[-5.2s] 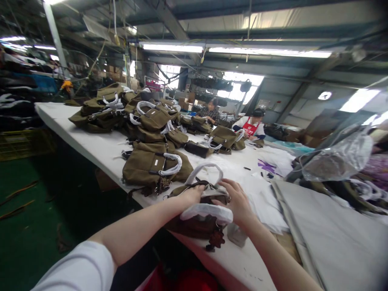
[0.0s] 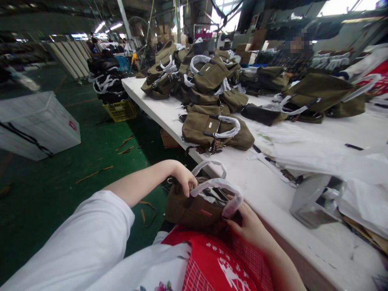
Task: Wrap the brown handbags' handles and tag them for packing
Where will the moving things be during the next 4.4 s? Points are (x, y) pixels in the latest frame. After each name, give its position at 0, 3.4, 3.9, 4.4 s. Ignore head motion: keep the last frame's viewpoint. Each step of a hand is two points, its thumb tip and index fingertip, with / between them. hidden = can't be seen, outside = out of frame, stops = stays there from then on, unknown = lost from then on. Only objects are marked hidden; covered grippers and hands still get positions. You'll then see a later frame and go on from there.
brown handbag with white-wrapped handles and charm: (201, 206) hidden hidden (187, 190)

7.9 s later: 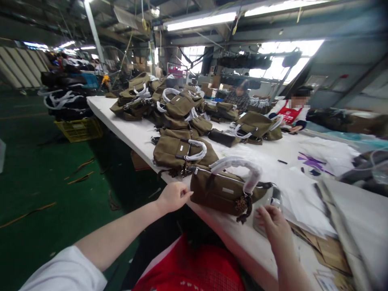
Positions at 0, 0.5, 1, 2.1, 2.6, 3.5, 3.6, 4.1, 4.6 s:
left hand: (192, 193)/(185, 199) (213, 206)/(210, 212) (229, 208)/(230, 202) (232, 232)/(231, 234) (235, 235)/(233, 237) (247, 258)/(246, 261) (246, 260)/(243, 267) (243, 253)/(238, 260) (243, 214)/(238, 213)
right hand: (254, 206)/(257, 208) (231, 208)/(229, 212) (243, 220)/(238, 226) (292, 270)/(283, 267) (361, 261)/(356, 261) (271, 252)/(268, 254) (268, 251)/(265, 253) (247, 260)/(235, 240) (258, 202)/(250, 192)

